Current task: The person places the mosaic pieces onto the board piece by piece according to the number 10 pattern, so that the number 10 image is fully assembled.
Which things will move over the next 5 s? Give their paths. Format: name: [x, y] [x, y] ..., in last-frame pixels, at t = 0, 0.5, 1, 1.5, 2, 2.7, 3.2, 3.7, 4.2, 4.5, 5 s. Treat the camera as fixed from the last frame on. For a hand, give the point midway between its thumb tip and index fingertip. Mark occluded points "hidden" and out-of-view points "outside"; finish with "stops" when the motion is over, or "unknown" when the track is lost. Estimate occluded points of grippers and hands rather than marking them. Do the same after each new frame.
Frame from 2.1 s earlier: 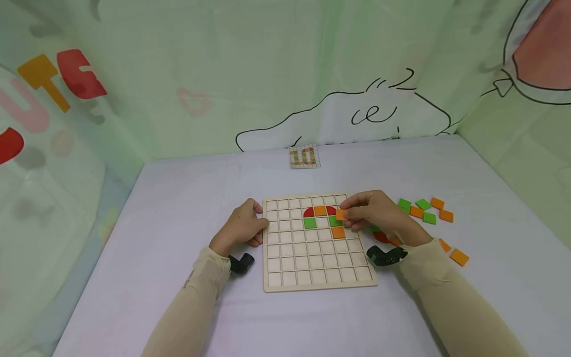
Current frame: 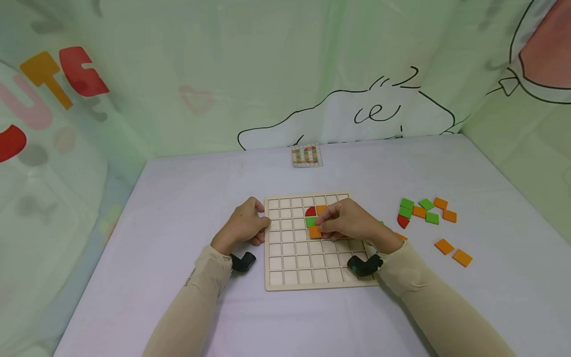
green square tile: [407, 203] [407, 203] [407, 203] [404, 204] [404, 205] [398, 209] [385, 206] [363, 223] [351, 234] [347, 239] [345, 242]
green square tile: [405, 212] [405, 212] [405, 212] [405, 212] [403, 215] [396, 219] [390, 219] stops
right hand: [331, 227] [330, 228] [354, 213] [412, 201] [417, 205] [413, 208] [397, 202] [374, 217] [362, 230] [360, 233] [359, 236]

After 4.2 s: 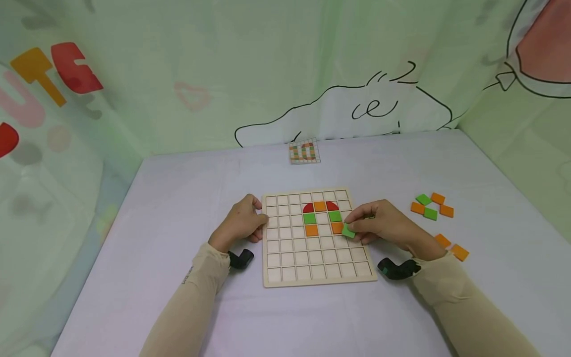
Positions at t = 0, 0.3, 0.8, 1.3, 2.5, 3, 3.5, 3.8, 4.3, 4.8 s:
green square tile: [349, 230] [345, 235] [343, 239] stops
green square tile: [377, 222] [377, 222] [377, 222] [377, 222] [377, 222] [375, 223] [374, 226] [376, 231] [374, 227] [357, 224]
red quarter-circle tile: [380, 233] [380, 233] [380, 233] [380, 233] [380, 233] [380, 233] [377, 238] [373, 243] stops
right hand: [359, 226] [358, 229] [357, 233] [355, 234] [383, 214] [387, 223] [388, 227] [388, 226] [386, 228] [369, 221]

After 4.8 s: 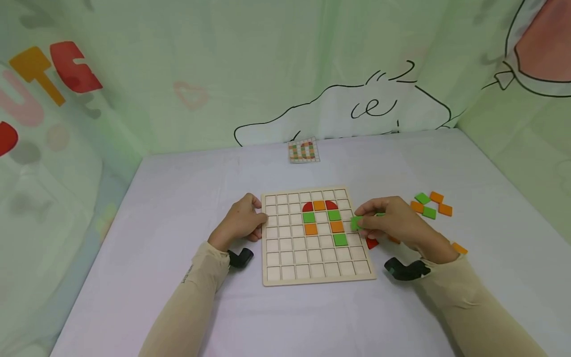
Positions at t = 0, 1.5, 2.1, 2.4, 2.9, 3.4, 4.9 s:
green square tile: [356, 223] [315, 240] stops
right hand: [369, 220] [331, 235] [330, 236] [331, 235] [383, 218] [406, 230] [403, 241]

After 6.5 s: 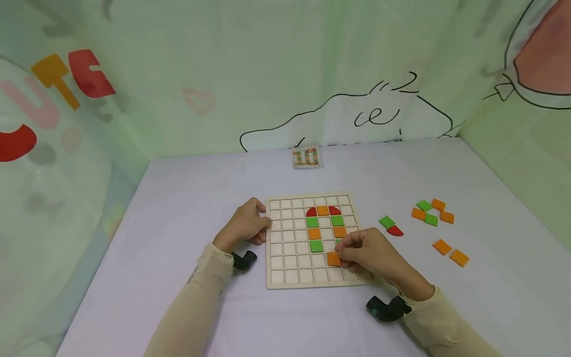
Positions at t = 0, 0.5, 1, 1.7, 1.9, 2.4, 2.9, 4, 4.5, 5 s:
red quarter-circle tile: [394, 231] [394, 231] [394, 231] [393, 231] [395, 230] [392, 228] [391, 227] [393, 223] [375, 228] [356, 247]
right hand: [349, 254] [349, 254] [350, 249] [411, 232] [407, 235] [405, 232] [403, 231] [400, 226] [386, 229] [367, 244]

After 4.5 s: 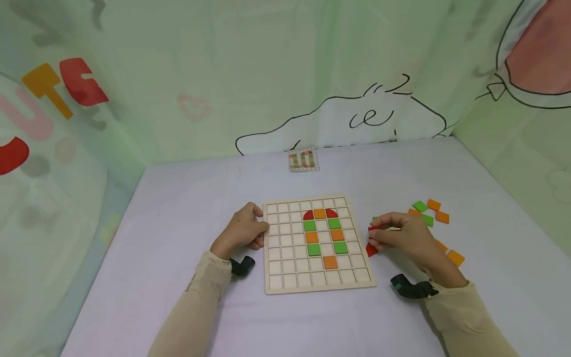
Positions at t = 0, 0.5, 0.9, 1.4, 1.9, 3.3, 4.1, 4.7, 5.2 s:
red quarter-circle tile: [372, 230] [353, 249] [348, 254] [345, 260] stops
red quarter-circle tile: [371, 250] hidden hidden hidden hidden [371, 248] [358, 241] [329, 253] [317, 260]
right hand: [382, 230] [364, 245] [359, 252] [360, 256] [359, 256] [382, 247] [366, 240] [340, 249] [331, 255]

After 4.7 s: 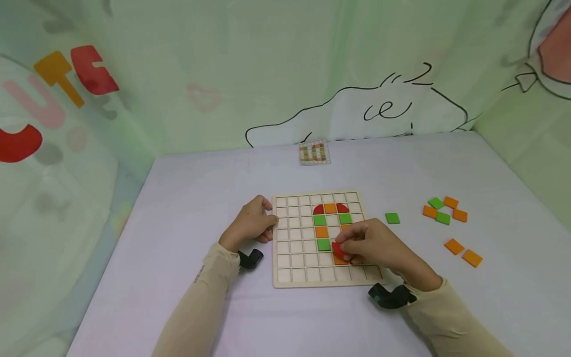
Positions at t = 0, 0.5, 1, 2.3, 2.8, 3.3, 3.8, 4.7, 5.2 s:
red quarter-circle tile: [338, 250] [326, 256] stops
orange square tile: [459, 215] [459, 215] [459, 215] [456, 213] [457, 214] [452, 209] [399, 196] [335, 198] [311, 201]
right hand: [350, 246] [341, 252] [340, 253] [459, 209] [467, 217] [459, 208] [412, 194] [351, 192] [326, 197]

